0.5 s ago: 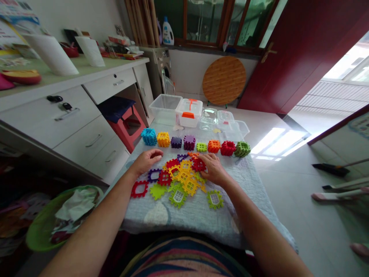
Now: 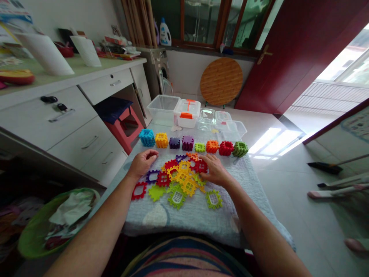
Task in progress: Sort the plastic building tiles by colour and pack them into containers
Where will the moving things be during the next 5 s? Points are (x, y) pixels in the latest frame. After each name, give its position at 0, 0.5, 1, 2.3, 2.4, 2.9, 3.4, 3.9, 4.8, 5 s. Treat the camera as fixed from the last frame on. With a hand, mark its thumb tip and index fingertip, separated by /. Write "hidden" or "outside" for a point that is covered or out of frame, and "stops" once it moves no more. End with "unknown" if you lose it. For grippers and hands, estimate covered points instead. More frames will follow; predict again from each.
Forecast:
red lattice tile bunch: (200, 166) (202, 166) (200, 166) (227, 143) stops
left hand: (157, 156)/(158, 154) (157, 156)/(158, 154) (157, 156)/(158, 154) (157, 156)/(157, 154) (157, 156)/(157, 154) (158, 157)/(158, 155) (162, 160)/(162, 157) (167, 179)/(175, 176) (175, 163)/(179, 161) (179, 172)/(185, 166)
right hand: (202, 173)/(197, 157) (204, 172)/(200, 158) (203, 172)/(198, 157) (230, 150)/(224, 136) (230, 150)/(224, 136) (217, 164)/(213, 156) (208, 170)/(203, 167) (204, 176)/(199, 173) (204, 177)/(200, 173) (197, 184)/(195, 174)

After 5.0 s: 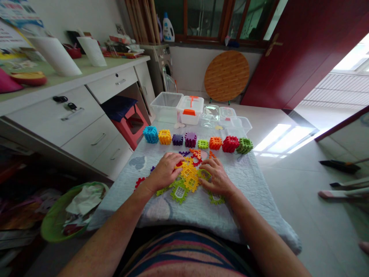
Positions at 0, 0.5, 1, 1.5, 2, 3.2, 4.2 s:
yellow four-pane window tile: (191, 182) (191, 182) (175, 162) (180, 165) (178, 162) stops
yellow square tile: (187, 173) (192, 173) (212, 163) (208, 166) stops
left hand: (181, 168)/(187, 162) (185, 175)/(190, 169) (180, 162)/(178, 161) (182, 168)/(182, 168) (182, 165)/(174, 156) (182, 168)/(178, 160) (181, 169)/(177, 160)
right hand: (199, 179)/(197, 170) (196, 181)/(196, 180) (210, 166)/(210, 164) stops

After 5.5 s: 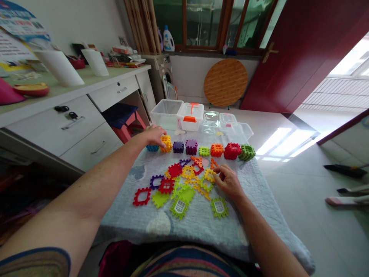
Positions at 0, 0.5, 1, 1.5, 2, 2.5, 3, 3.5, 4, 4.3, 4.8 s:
solid red tile: (175, 170) (175, 170) (176, 171) (174, 169) (179, 164) (188, 170) (196, 185) stops
red four-pane window tile: (167, 185) (167, 185) (167, 185) (167, 185) (167, 185) (166, 187) (166, 188) (165, 189) (186, 176) (198, 177) (196, 179)
yellow square tile: (210, 175) (210, 175) (210, 175) (217, 171) (214, 175) (214, 176) (212, 178) (211, 180) (210, 179) (210, 179) hidden
left hand: (165, 148)/(166, 136) (172, 153)/(175, 138) (177, 177)/(180, 165) (176, 176)/(179, 163) (181, 168)/(182, 157) (186, 170)/(189, 168) (177, 186)/(189, 174) (164, 195)/(172, 182) (186, 181)/(191, 180) (192, 182)/(202, 180) (191, 188)/(202, 177)
right hand: (215, 175)/(213, 175) (217, 175)/(213, 174) (210, 181)/(209, 172) (216, 177)/(215, 167) (215, 177)/(212, 170) (215, 176)/(213, 171) (206, 183)/(204, 175) (205, 183)/(203, 176) (207, 182)/(205, 175) (207, 182)/(204, 175) (199, 189)/(199, 176)

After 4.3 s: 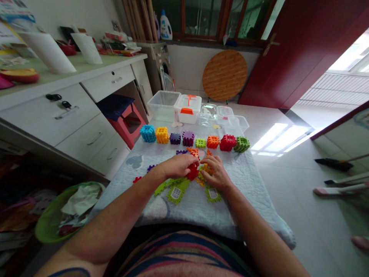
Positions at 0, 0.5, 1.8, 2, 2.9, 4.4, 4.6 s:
solid red tile: (193, 174) (191, 173) (193, 171) (194, 171) (202, 169) hidden hidden
red four-pane window tile: (193, 165) (191, 168) (194, 168) (194, 168) (202, 167) (229, 136) (229, 136)
red open frame tile: (137, 181) (137, 181) (137, 185) (136, 185) (169, 165) stops
left hand: (188, 170)/(197, 169) (186, 176)/(197, 166) (142, 191)/(148, 178) (141, 190)/(146, 179) (164, 159)/(162, 155) (159, 158)/(159, 156) (159, 158)/(159, 156)
right hand: (202, 171)/(199, 165) (195, 177)/(195, 165) (192, 178)/(195, 164) (193, 176)/(195, 167) (198, 174)/(201, 164) (231, 141)/(230, 129) (227, 148)/(224, 140)

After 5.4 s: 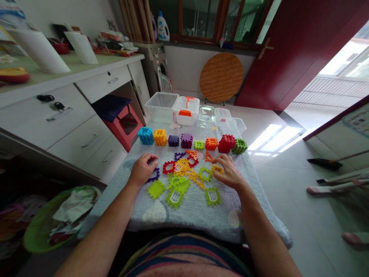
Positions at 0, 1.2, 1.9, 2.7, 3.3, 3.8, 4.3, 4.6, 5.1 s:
yellow square tile: (217, 168) (202, 170) (216, 171) (213, 170) (208, 167) (190, 174) hidden hidden hidden
yellow tile with white grid: (179, 168) (201, 168) (217, 170) (214, 169) (208, 165) (190, 172) (192, 170) stops
left hand: (157, 161)/(157, 159) (157, 162)/(157, 160) (157, 161)/(157, 159) (157, 161)/(157, 159) (157, 161)/(157, 159) (165, 161)/(166, 157) (192, 177)/(195, 168) stops
right hand: (214, 173)/(211, 165) (198, 172)/(202, 165) (215, 174)/(218, 164) (212, 174)/(212, 164) (206, 172)/(204, 161) (198, 166)/(198, 156) (212, 160)/(210, 161) stops

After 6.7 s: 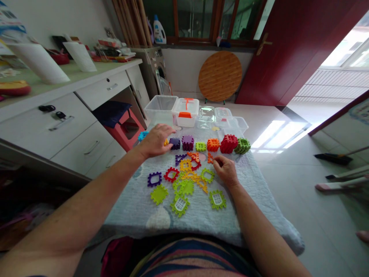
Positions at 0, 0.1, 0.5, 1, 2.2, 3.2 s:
yellow open frame tile: (185, 165) (185, 165) (186, 166) (184, 167) (181, 169) (161, 138)
red arch frame tile: (195, 164) (195, 164) (195, 164) (195, 164) (201, 173) (201, 172)
orange triangle tile: (194, 157) (194, 157) (194, 157) (194, 157) (204, 165) (207, 163)
left hand: (172, 144)/(176, 134) (180, 158)/(185, 150) (184, 171)/(190, 158) (189, 172)/(187, 166) (170, 167)/(175, 162) (161, 146)/(162, 135)
right hand: (214, 162)/(213, 165) (214, 162)/(213, 165) (214, 162)/(212, 165) (217, 161)/(213, 160) (209, 168)/(203, 165) (210, 166)/(206, 163)

